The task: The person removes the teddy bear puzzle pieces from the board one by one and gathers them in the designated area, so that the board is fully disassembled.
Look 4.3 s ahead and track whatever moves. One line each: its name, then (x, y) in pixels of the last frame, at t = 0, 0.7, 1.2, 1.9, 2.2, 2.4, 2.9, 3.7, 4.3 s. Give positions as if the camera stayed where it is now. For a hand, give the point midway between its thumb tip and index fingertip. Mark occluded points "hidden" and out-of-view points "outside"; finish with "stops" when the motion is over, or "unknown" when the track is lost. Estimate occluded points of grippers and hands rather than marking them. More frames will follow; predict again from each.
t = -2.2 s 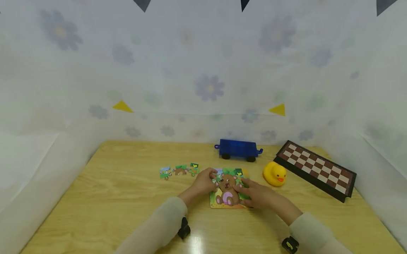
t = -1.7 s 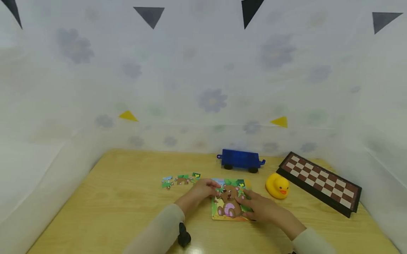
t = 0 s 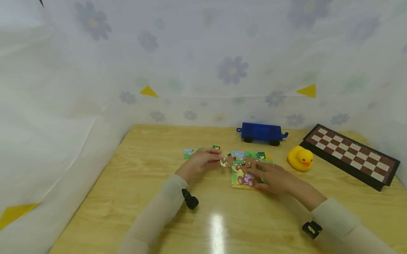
puzzle piece with bear's arm and yellow patch: (227, 162) (191, 162) (187, 166) stops
left hand: (223, 155) (187, 157) (184, 160) (219, 157) (239, 161) (246, 163) (248, 166) stops

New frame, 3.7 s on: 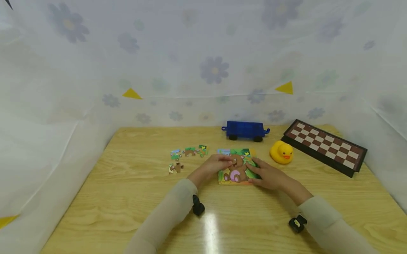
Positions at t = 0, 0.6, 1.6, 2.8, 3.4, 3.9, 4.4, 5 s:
brown puzzle piece with bear's chest: (237, 166) (237, 166) (237, 165) (231, 161) (197, 160) (190, 165) stops
left hand: (235, 161) (235, 161) (236, 158) (231, 154) (196, 149) (190, 156) (189, 156) (199, 150)

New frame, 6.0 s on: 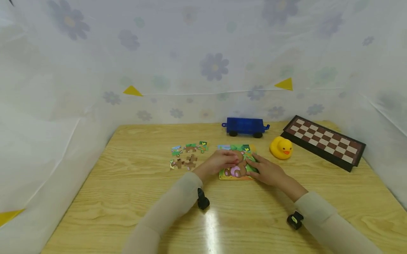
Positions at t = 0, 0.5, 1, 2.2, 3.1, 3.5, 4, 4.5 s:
puzzle piece with bear's paw and green leaves: (248, 161) (248, 161) (248, 161) (248, 160) (248, 159) (239, 156) (211, 153) (207, 157)
left hand: (240, 157) (244, 159) (244, 160) (245, 158) (245, 157) (236, 152) (210, 150) (204, 153)

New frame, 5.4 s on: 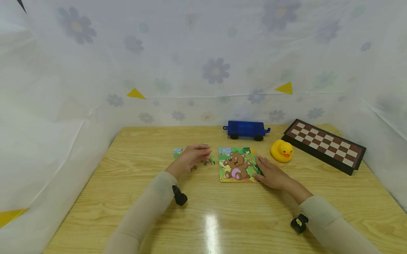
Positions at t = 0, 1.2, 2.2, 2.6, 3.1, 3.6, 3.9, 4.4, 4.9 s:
corner puzzle piece with bear's foot and yellow patch: (227, 175) (228, 174) (228, 174) (228, 173) (228, 172) (215, 169) (193, 168) (171, 177) (172, 180)
left hand: (211, 149) (231, 172) (233, 172) (232, 165) (233, 166) (217, 162) (196, 159) (175, 169) (177, 170)

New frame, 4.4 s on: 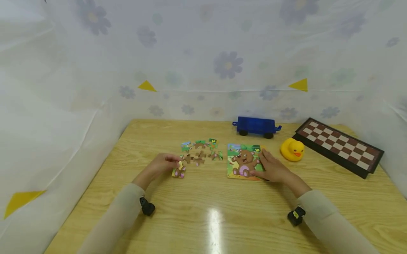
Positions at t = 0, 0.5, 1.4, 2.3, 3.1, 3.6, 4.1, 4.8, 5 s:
puzzle piece with bear's pink belly: (246, 171) (246, 171) (246, 171) (246, 172) (247, 172) (247, 171) (247, 170) (244, 166) (238, 165)
left hand: (183, 162) (184, 163) (220, 154) (244, 164) (246, 166) (246, 166) (247, 165) (243, 159) (236, 158)

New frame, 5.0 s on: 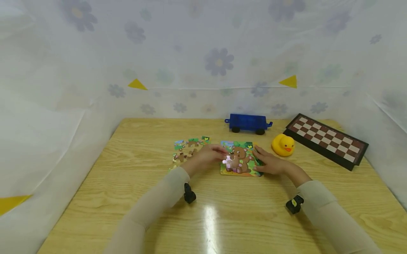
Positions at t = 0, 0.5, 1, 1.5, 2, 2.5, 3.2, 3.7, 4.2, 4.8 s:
puzzle piece with bear's pink belly: (231, 162) (207, 161) (195, 167) (192, 170) stops
left hand: (229, 155) (205, 155) (194, 160) (190, 162) (201, 157) (235, 158) (249, 163) stops

